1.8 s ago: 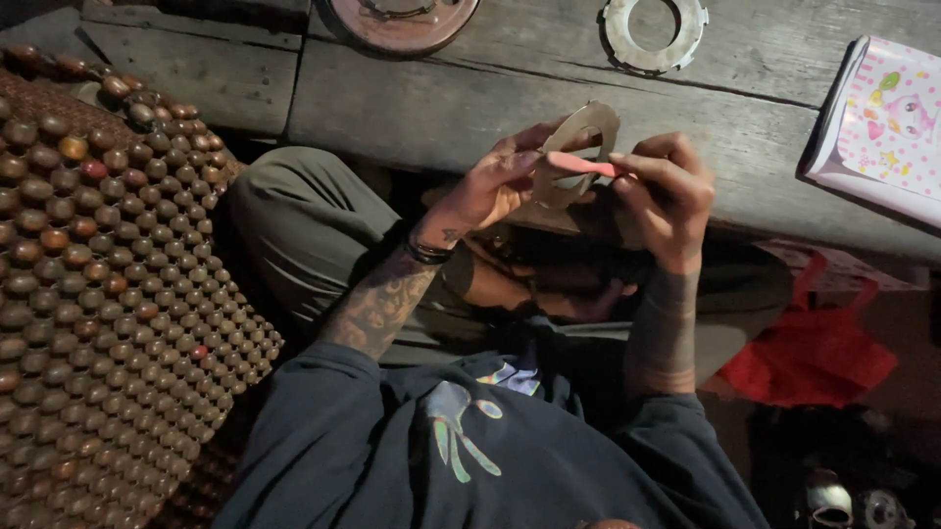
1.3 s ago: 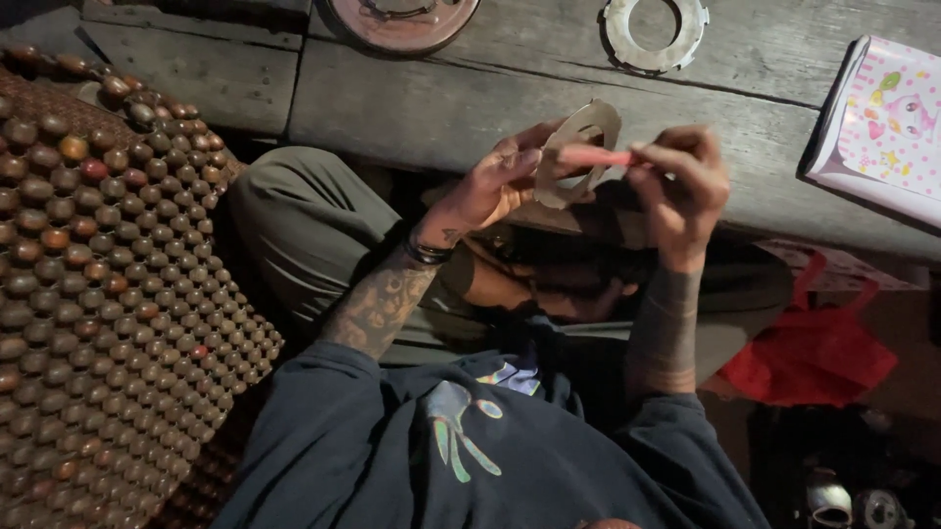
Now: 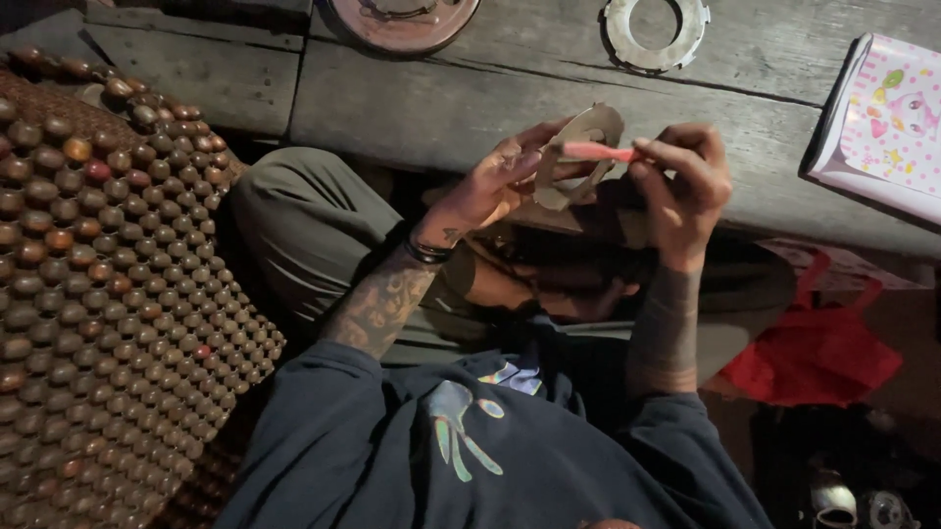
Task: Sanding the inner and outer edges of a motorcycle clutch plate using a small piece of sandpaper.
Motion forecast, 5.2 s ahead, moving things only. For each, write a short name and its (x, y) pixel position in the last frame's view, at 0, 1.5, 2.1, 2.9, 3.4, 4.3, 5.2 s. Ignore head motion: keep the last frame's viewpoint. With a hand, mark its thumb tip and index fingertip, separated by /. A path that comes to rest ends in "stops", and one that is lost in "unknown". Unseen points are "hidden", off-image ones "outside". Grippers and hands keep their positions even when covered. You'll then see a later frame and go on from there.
metal clutch plate ring: (578, 156) (577, 147) (577, 144) (570, 141) (567, 141) (560, 137) (546, 129)
pink toothbrush: (609, 153) (577, 188) (581, 180) (590, 171) (592, 180) (605, 176) (608, 177)
left hand: (526, 156)/(573, 124) (540, 144)/(572, 114) (531, 142)/(572, 116) (522, 139)/(580, 111) (514, 139)/(573, 123) (505, 141)/(570, 113) (494, 133)/(546, 106)
right hand: (624, 166)/(632, 145) (611, 187)/(608, 167) (612, 181)/(608, 162) (616, 185)/(613, 170) (617, 187)/(618, 169) (630, 188)/(632, 171) (634, 185)/(638, 168)

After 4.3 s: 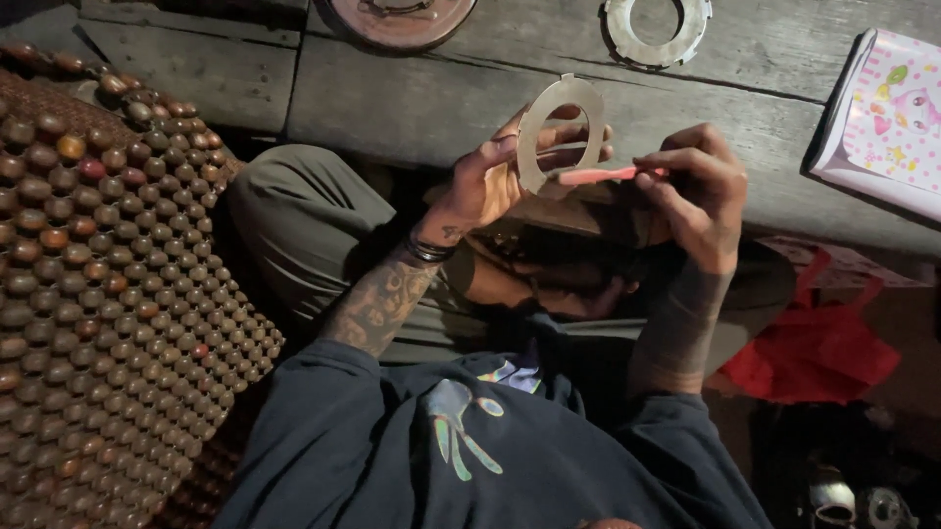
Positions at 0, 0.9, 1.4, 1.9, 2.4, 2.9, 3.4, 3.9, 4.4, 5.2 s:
metal clutch plate ring: (562, 135) (548, 128) (548, 125) (549, 126) (547, 125) (546, 124) (549, 123) (550, 124) (547, 125) (561, 144)
pink toothbrush: (607, 175) (610, 175) (628, 152) (637, 151) (639, 153) (642, 150) (643, 148) (634, 163) (640, 156) (652, 135)
left hand: (507, 140)/(572, 111) (495, 131)/(548, 104) (497, 125)/(546, 96) (491, 117)/(550, 109) (491, 114)/(556, 94) (485, 123)/(553, 93) (488, 125)/(553, 94) (489, 127)/(550, 101) (488, 126)/(559, 95) (502, 139)/(567, 123)
right hand: (632, 187)/(635, 169) (636, 184)/(640, 167) (650, 167)/(654, 152) (663, 165)/(668, 148) (666, 168)/(671, 150) (671, 168)/(674, 149) (671, 167)/(678, 146) (667, 175)/(670, 153) (669, 167)/(674, 149) (675, 156)/(683, 143)

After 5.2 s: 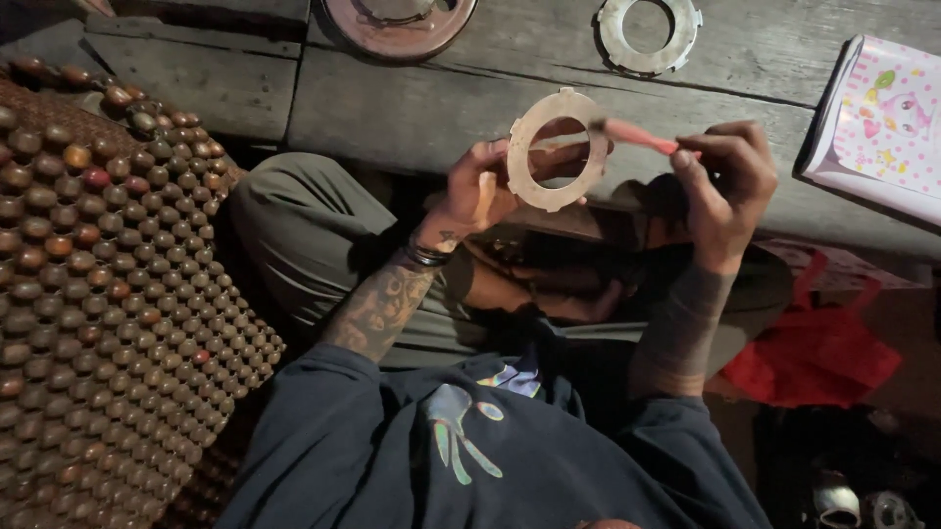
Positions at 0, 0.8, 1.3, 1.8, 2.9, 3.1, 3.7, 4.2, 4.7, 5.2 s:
metal clutch plate ring: (557, 150) (559, 152) (559, 152) (558, 155) (557, 157) (556, 156) (557, 156) (557, 161) (566, 163) (570, 168)
pink toothbrush: (647, 140) (647, 133) (647, 133) (643, 145) (648, 139) (635, 156) (637, 152) (633, 154) (635, 134) (631, 134)
left hand: (499, 146)/(563, 130) (504, 150)/(562, 131) (503, 150)/(553, 135) (502, 154)/(540, 141) (502, 153)/(552, 136) (504, 154)/(557, 132) (501, 154)/(545, 139) (505, 159)/(556, 132) (521, 160)/(564, 119) (532, 164)/(573, 119)
right hand: (670, 160)/(678, 147) (671, 155)/(679, 142) (672, 156)/(680, 143) (673, 158)/(680, 144) (675, 158)/(685, 146) (668, 165)/(677, 152) (667, 162)/(676, 151) (661, 166)/(669, 152) (657, 148)/(666, 135) (659, 148)/(661, 136)

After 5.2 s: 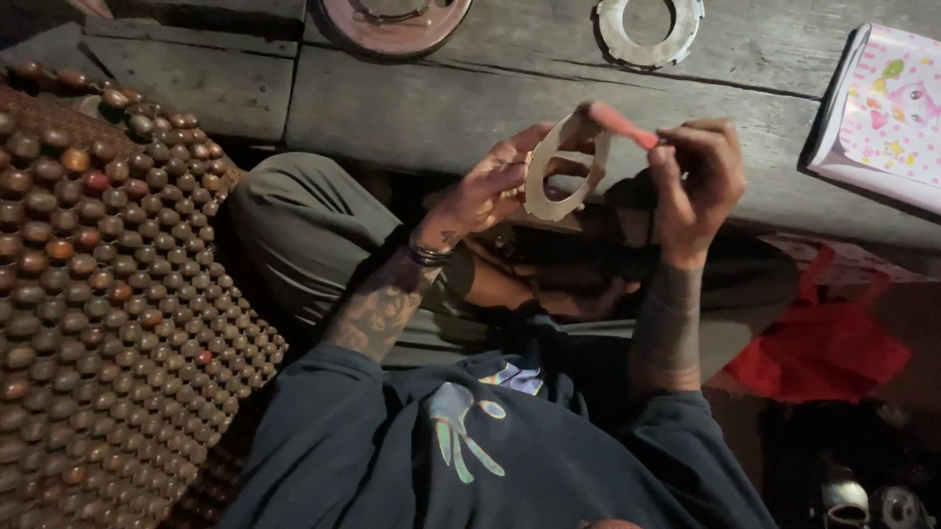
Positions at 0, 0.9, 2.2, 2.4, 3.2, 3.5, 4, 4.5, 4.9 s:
pink toothbrush: (628, 128) (599, 155) (608, 144) (594, 163) (587, 189) (587, 192) (602, 170) (606, 164) (592, 184)
left hand: (528, 160)/(569, 114) (525, 171)/(581, 128) (529, 177)/(577, 131) (537, 180)/(575, 123) (532, 180)/(579, 130) (535, 175)/(580, 131) (529, 172)/(576, 132) (520, 173)/(579, 134) (523, 171)/(584, 135)
right hand: (656, 141)/(658, 129) (623, 168)/(627, 152) (625, 167)/(628, 153) (620, 173)/(621, 157) (614, 187)/(617, 170) (615, 189)/(620, 173) (618, 182)/(623, 167) (628, 177)/(629, 160) (612, 190)/(619, 170)

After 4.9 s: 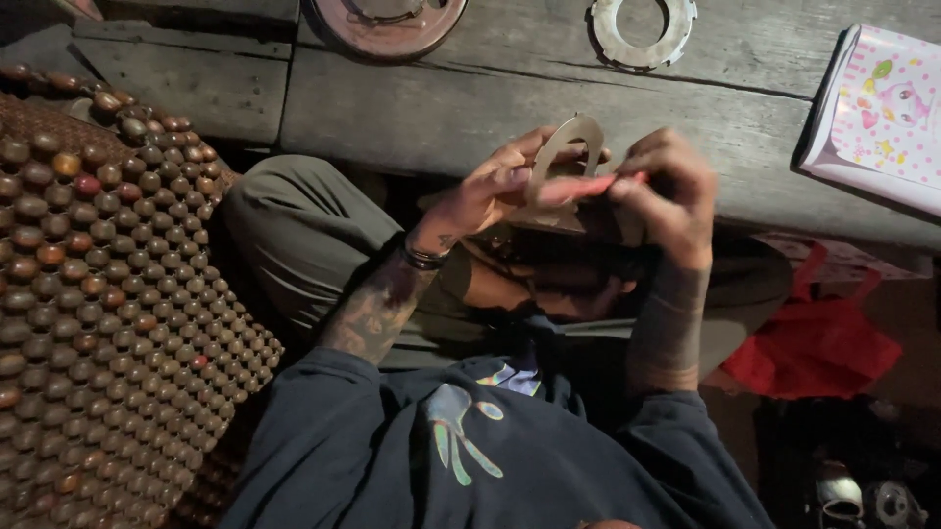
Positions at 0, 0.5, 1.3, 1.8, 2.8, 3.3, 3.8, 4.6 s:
pink toothbrush: (588, 185) (587, 175) (584, 166) (594, 152) (566, 204) (574, 192) (600, 149) (599, 150)
left hand: (520, 173)/(581, 137) (518, 167)/(581, 134) (516, 173)/(574, 134) (511, 157)/(559, 131) (516, 151)/(579, 137) (510, 147)/(577, 138) (532, 147)/(579, 141) (529, 155)/(553, 127)
right hand: (608, 191)/(616, 171) (607, 186)/(613, 164) (607, 184)/(606, 160) (615, 183)/(612, 168) (606, 200)/(598, 182) (610, 200)/(598, 180) (628, 179)/(616, 162) (629, 174)/(616, 157)

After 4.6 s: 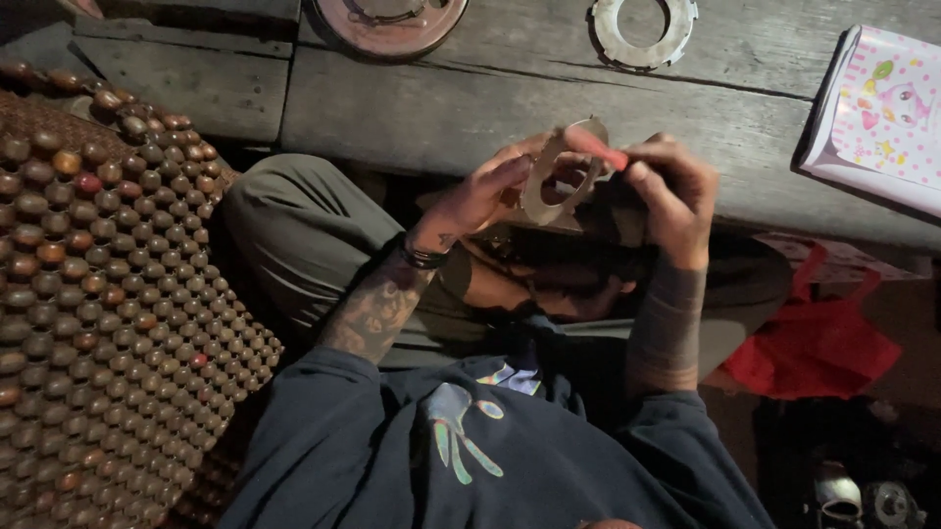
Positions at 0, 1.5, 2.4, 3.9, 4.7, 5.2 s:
pink toothbrush: (600, 148) (588, 180) (577, 197) (576, 198) (610, 139) (576, 168)
left hand: (529, 153)/(554, 125) (528, 162)/(564, 138) (520, 164)/(575, 143) (521, 158)/(574, 140) (508, 162)/(580, 151) (517, 170)/(570, 130)
right hand: (629, 173)/(617, 156) (621, 182)/(616, 169) (613, 193)/(606, 182) (614, 186)/(612, 177) (637, 159)/(631, 152) (605, 184)/(600, 166)

